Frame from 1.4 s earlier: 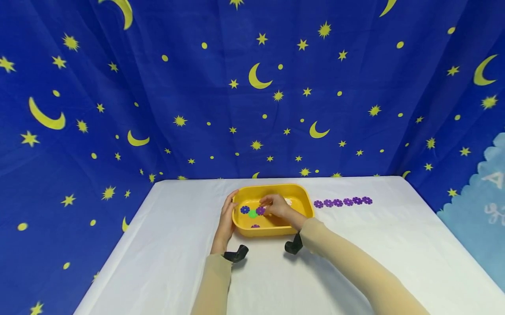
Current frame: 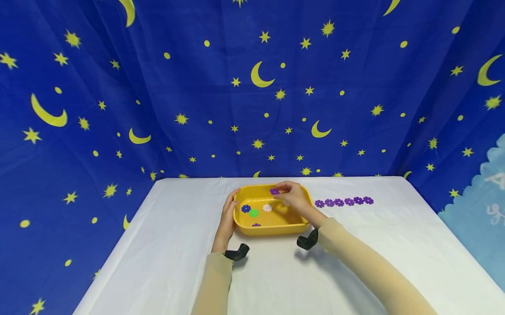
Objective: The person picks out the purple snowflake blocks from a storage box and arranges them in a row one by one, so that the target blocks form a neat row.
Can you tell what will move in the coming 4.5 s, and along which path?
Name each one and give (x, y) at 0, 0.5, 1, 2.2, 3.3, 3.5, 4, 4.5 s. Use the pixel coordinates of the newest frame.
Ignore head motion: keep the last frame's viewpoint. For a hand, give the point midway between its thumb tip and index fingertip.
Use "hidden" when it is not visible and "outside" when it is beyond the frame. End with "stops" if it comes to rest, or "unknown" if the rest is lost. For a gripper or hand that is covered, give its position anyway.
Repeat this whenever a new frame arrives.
purple snowflake block: (275, 192) (302, 181) (341, 184) (380, 198) stops
right hand: (273, 192) (302, 182) (340, 184) (380, 199) (357, 189) (337, 183) (288, 188) (256, 211)

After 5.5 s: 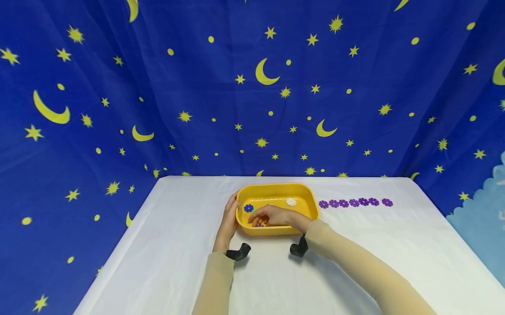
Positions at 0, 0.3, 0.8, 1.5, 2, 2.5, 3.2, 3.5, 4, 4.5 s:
purple snowflake block: (259, 226) (259, 225) (261, 225) (261, 221) (262, 211) (282, 199) (325, 187) (346, 187) (383, 192) (396, 201)
right hand: (257, 225) (257, 225) (255, 227) (256, 221) (260, 203) (282, 191) (328, 182) (351, 182) (386, 189) (400, 200)

